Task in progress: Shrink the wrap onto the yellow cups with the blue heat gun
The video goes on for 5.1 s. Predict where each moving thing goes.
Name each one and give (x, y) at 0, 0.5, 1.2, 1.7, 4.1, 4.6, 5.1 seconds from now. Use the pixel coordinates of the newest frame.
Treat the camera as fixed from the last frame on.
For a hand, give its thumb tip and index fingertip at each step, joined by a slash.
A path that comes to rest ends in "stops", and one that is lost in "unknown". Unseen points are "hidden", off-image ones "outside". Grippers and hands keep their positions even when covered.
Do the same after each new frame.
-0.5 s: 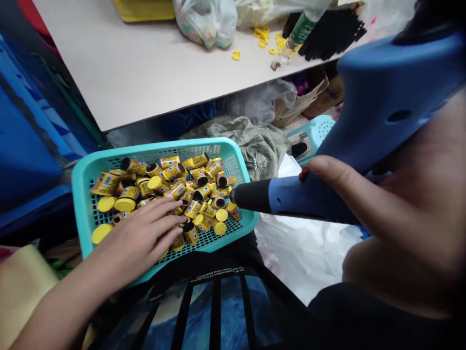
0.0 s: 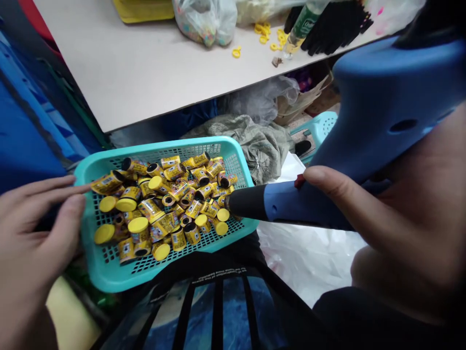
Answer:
blue heat gun: hidden (333, 122) (284, 85) (261, 74) hidden hidden (339, 176)
teal plastic basket: hidden hidden (174, 211) (178, 210) (163, 208) stops
pile of wrapped yellow cups: (166, 206) (166, 206) (166, 206) (166, 206) (162, 199) (163, 196) (166, 199)

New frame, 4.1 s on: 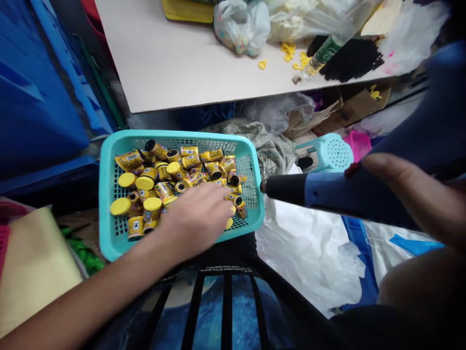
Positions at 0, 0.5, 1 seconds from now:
left hand: (225, 215)/(228, 210) (200, 204)/(209, 192) (199, 208)/(201, 197)

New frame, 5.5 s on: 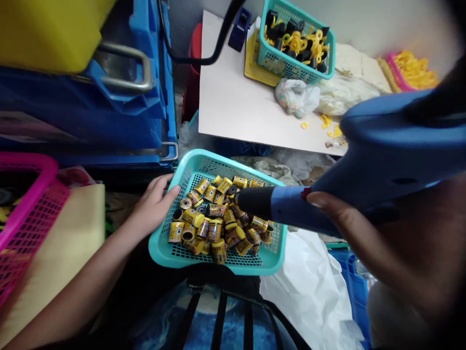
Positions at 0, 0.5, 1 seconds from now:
blue heat gun: hidden (375, 189) (419, 216)
teal plastic basket: (218, 216) (218, 218) (223, 202)
left hand: (177, 186)/(175, 176) (229, 161)/(228, 150) (212, 168)/(200, 168)

